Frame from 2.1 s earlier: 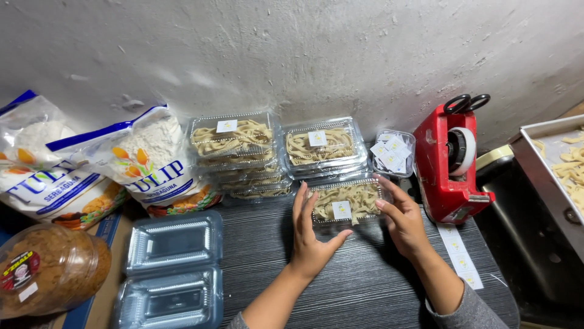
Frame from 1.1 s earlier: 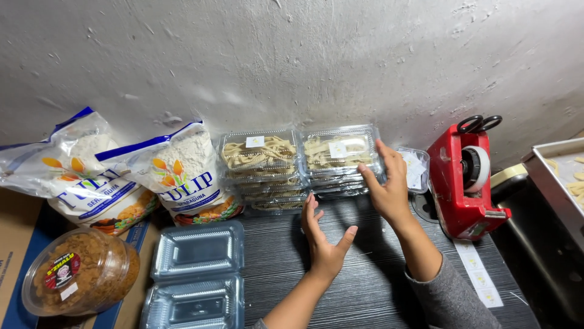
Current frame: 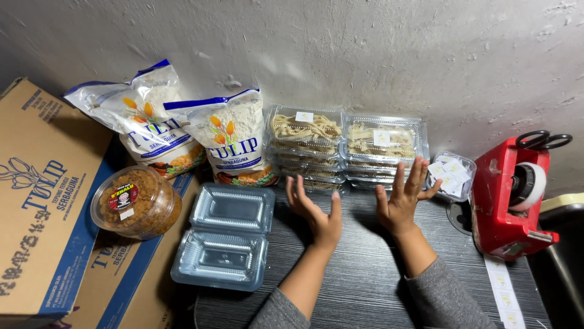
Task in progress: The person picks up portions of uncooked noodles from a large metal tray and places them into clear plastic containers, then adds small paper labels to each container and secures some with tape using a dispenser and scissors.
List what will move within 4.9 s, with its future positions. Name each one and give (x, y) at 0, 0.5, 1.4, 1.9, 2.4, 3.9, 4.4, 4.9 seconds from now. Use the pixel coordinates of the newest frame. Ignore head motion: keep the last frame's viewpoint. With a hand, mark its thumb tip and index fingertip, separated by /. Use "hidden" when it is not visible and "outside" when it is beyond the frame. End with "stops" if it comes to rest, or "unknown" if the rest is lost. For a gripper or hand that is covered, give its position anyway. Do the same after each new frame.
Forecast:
empty clear plastic clamshell container: hidden hidden (213, 239) (208, 243) (209, 241) (350, 246) (359, 249) (358, 243)
left hand: (336, 194)/(299, 177) (335, 177)/(287, 160) (236, 296)/(224, 269) (234, 298)/(227, 280) (219, 293)/(224, 285) (355, 323)/(367, 290) (348, 294)/(351, 282) (351, 291)/(351, 294)
right hand: (376, 184)/(399, 161) (396, 179)/(430, 160) (409, 185)/(439, 168) (405, 184)/(421, 166) (403, 184)/(415, 165) (393, 256)/(397, 226) (375, 315)/(359, 281) (373, 325)/(357, 294)

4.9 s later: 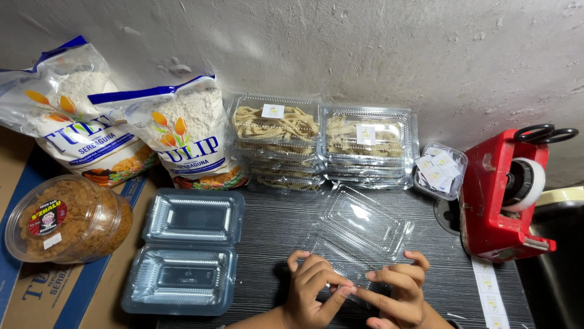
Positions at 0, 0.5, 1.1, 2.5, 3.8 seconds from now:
left hand: (349, 285)/(348, 288) (347, 302)/(341, 292) (355, 298)/(352, 285) (349, 280)/(346, 276) (347, 278)/(349, 274)
right hand: (374, 324)/(355, 288) (387, 324)/(349, 297) outside/(354, 289) (361, 285)/(351, 272) (365, 290)/(351, 275)

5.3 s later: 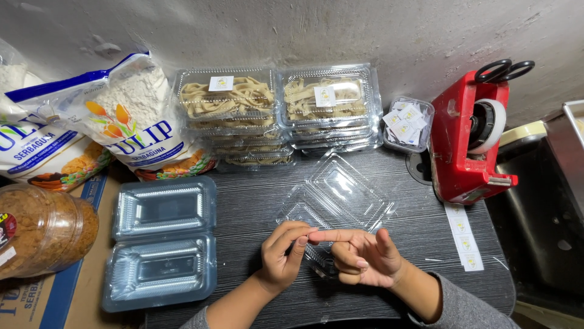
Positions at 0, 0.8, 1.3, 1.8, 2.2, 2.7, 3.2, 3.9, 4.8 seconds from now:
empty clear plastic clamshell container: (334, 212) (347, 221) (375, 234) stops
left hand: (303, 239)/(315, 231) (316, 223)/(315, 206) (323, 241)/(329, 230) (318, 233)/(324, 224) stops
right hand: (383, 230)/(311, 239) (422, 250)/(365, 240) outside outside outside outside outside outside outside

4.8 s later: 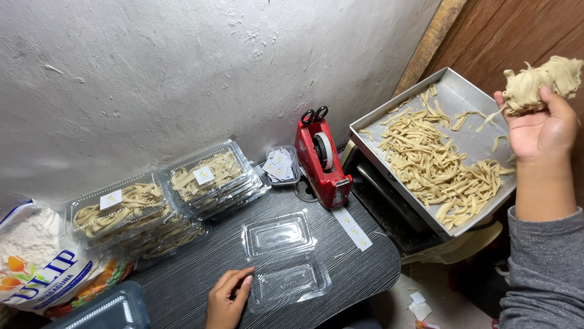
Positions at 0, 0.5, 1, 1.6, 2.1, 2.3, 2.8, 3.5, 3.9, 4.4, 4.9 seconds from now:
empty clear plastic clamshell container: (285, 259) (286, 253) (275, 259) (284, 239) (284, 239) (284, 239) (284, 240) (280, 237) (280, 237) (293, 248) (297, 244)
clump of uncooked noodles: (542, 84) (410, 161) (257, 211) (394, 139) (483, 84) (441, 104) (267, 191) (277, 194) (278, 192) (280, 191) (276, 195)
left hand: (250, 280)/(254, 268) (269, 295)/(254, 263) (260, 243)/(253, 240) (244, 239)/(245, 230) (240, 237)/(238, 226) (241, 234)/(238, 223) (273, 220)/(262, 219) (250, 221)/(249, 229) (271, 239)/(268, 243) stops
right hand: (541, 89)/(542, 75) (445, 175)/(403, 141) (289, 199)/(258, 197) (425, 142)/(386, 124) (474, 96)/(481, 77) (451, 105)/(434, 92) (292, 177)/(266, 179) (302, 181)/(274, 183) (302, 178)/(273, 177) (304, 179)/(275, 177) (296, 184)/(272, 182)

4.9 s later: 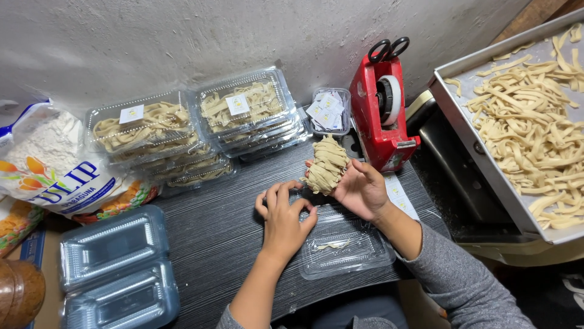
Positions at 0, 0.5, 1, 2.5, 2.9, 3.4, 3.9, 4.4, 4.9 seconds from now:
empty clear plastic clamshell container: (339, 224) (335, 227) (335, 229) (335, 229) (335, 229) (337, 227) (357, 218) outside outside
clump of uncooked noodles: (326, 165) (325, 162) (321, 163) (293, 191) (281, 184) (274, 179) (273, 174) (278, 174) (282, 170)
left hand: (314, 210)/(308, 213) (304, 193)/(304, 195) (318, 203)/(305, 193) (296, 204)/(293, 178) (282, 197)/(278, 171) (278, 188)/(272, 166) (277, 186)/(270, 162) (281, 184)/(274, 158) (287, 180)/(279, 155)
right hand: (354, 158)/(324, 148) (352, 154)/(322, 144) (352, 159)/(319, 145) (339, 201)/(342, 196) (336, 217)/(344, 213) (330, 287)/(318, 249) (372, 256)/(347, 240) outside outside

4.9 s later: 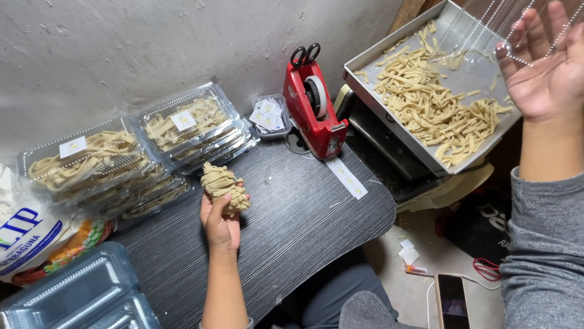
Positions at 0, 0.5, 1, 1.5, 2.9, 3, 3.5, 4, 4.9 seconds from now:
empty clear plastic clamshell container: (511, 32) (282, 212) (276, 216) (297, 214) stops
clump of uncooked noodles: (224, 188) (214, 192) (243, 192) (260, 195) (275, 203) (274, 203) (276, 205) (272, 205) (270, 205)
left hand: (230, 196)/(218, 175) (218, 195)/(204, 185) (247, 209)/(237, 179) (262, 209)/(256, 183) (273, 212)/(282, 192) stops
right hand: outside/(555, 7) (289, 258)/(277, 238) (284, 212)/(279, 191) (277, 187)/(268, 174) (291, 194)/(282, 191) (290, 193)/(283, 192) (288, 188)/(284, 189) (287, 199)/(282, 199) (282, 199)/(280, 199)

